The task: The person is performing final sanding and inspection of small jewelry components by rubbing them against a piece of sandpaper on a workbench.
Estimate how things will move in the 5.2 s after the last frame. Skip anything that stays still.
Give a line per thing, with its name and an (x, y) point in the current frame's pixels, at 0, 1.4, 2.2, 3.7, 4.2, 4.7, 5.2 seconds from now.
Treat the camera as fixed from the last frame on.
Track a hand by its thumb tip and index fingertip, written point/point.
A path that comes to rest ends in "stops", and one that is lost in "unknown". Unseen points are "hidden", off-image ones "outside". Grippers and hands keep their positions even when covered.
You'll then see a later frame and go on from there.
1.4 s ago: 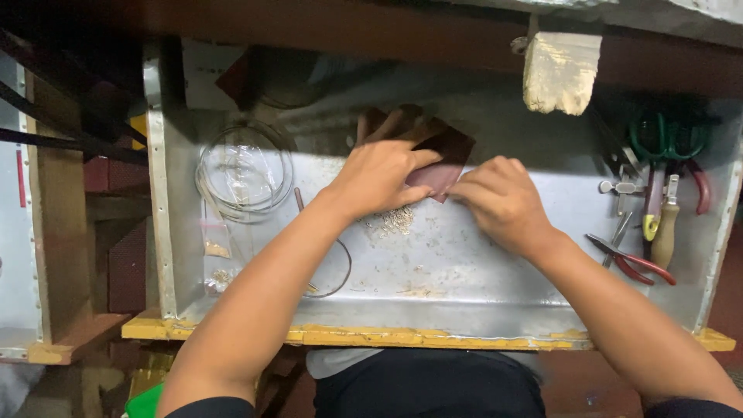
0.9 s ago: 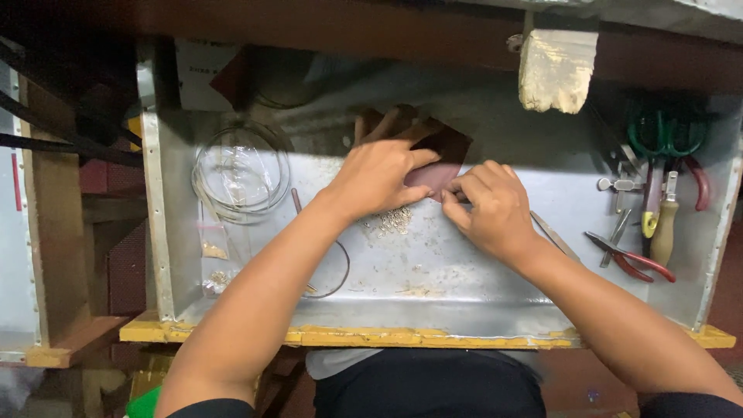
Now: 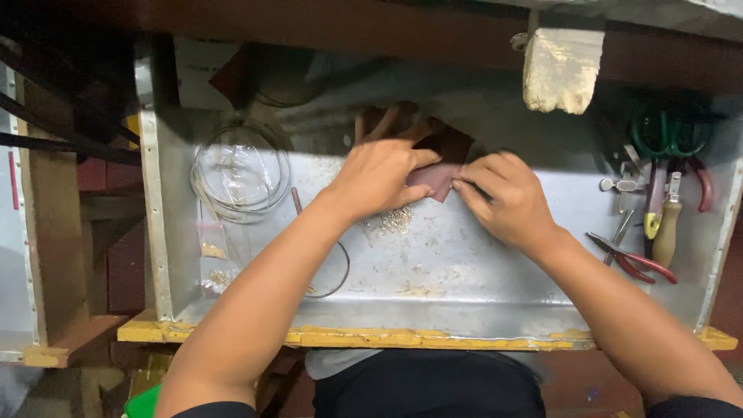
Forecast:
tiny silver jewelry piece: (452, 183) (448, 186) (451, 187) hidden hidden hidden (436, 197)
right hand: (456, 179)/(460, 179) (455, 187)/(460, 186) (459, 200)/(456, 192) (471, 192)/(456, 178) (462, 196)/(452, 190) (455, 206)/(451, 202) (454, 217)/(446, 210)

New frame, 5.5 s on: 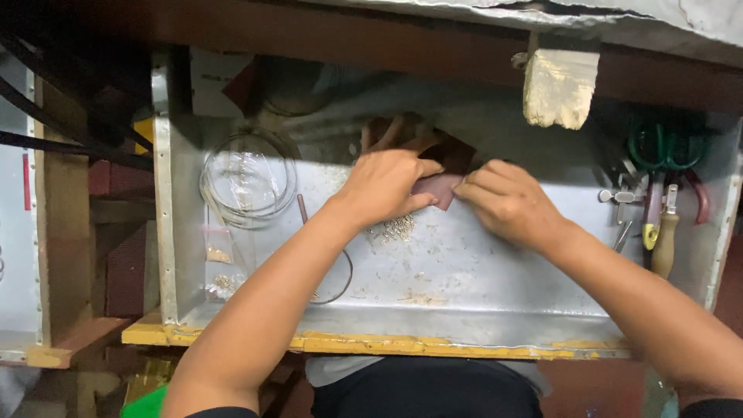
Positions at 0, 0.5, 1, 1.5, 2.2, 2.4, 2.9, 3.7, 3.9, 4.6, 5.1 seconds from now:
right hand: (461, 190)/(460, 192) (460, 185)/(462, 185) (458, 211)/(453, 203) (465, 198)/(467, 193) (462, 212)/(466, 215) (485, 177)/(486, 179) (459, 214)/(462, 216) (455, 234)/(456, 233) (448, 229)/(445, 225) (471, 219)/(473, 220) (457, 243)/(458, 242)

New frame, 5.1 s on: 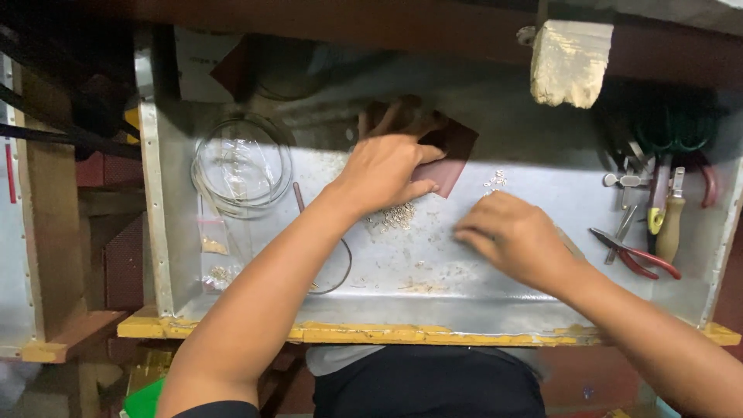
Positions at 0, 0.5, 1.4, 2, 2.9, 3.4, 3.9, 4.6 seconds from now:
tiny silver jewelry piece: hidden hidden (447, 186) (457, 167) hidden hidden (441, 189) (445, 186)
right hand: (457, 231)/(458, 230) (424, 231)/(426, 230) (457, 190)/(461, 191) (468, 181)/(463, 175) (468, 173)/(469, 172) (483, 168)/(480, 163) (454, 196)/(448, 194) (457, 190)/(457, 191)

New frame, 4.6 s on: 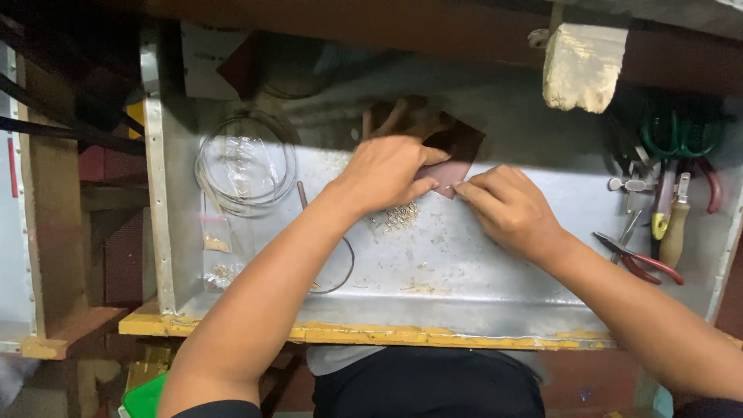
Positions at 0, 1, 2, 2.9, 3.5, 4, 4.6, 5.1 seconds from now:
tiny silver jewelry piece: (450, 187) hidden (441, 193) (472, 192) hidden hidden hidden hidden
right hand: (462, 191)/(462, 193) (493, 175)/(487, 170) (457, 210)/(460, 213) (475, 190)/(479, 188) (444, 213)/(447, 209) (420, 225)/(425, 226) (437, 228)/(440, 228) (467, 179)/(474, 178)

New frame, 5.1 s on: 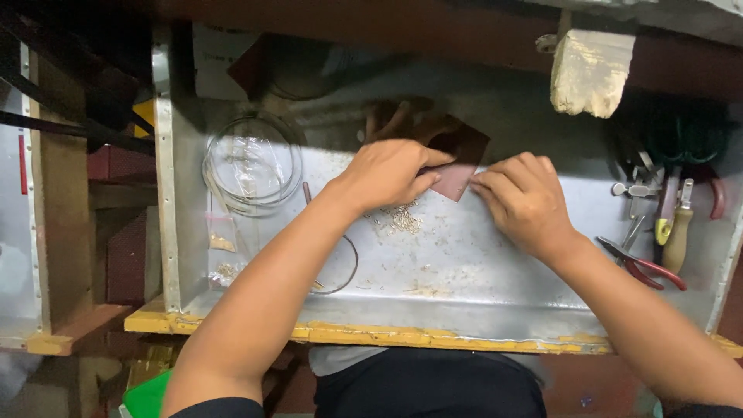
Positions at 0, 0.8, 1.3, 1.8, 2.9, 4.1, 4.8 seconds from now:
tiny silver jewelry piece: (469, 182) (452, 195) (457, 195) (459, 187) (450, 197) (459, 189) hidden
right hand: (471, 182)/(478, 181) (463, 207)/(461, 205) (470, 201)/(462, 197) (473, 199)/(469, 192) (455, 201)/(461, 202) (467, 182)/(469, 187) (456, 197)/(458, 194)

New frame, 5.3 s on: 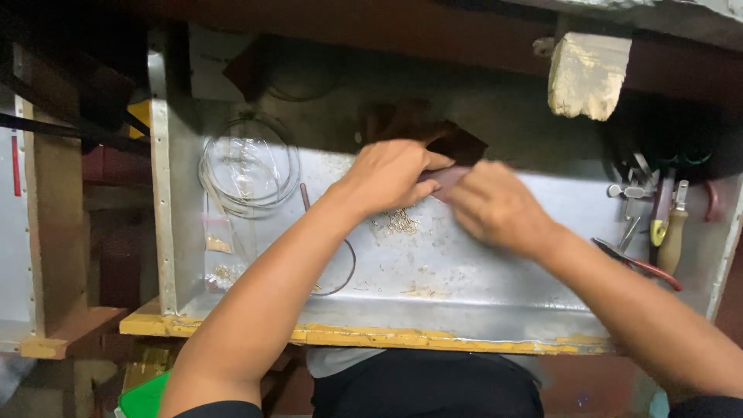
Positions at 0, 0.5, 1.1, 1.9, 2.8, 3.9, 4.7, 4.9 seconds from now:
tiny silver jewelry piece: hidden (451, 202) (452, 197) (451, 196) (458, 190) (467, 171) (449, 198) (448, 199)
right hand: (450, 202)/(452, 200) (457, 199)/(460, 198) (456, 194)/(464, 191) (455, 194)/(461, 193) (466, 201)/(465, 197) (476, 186)/(473, 179) (463, 206)/(456, 203) (457, 214)/(458, 212)

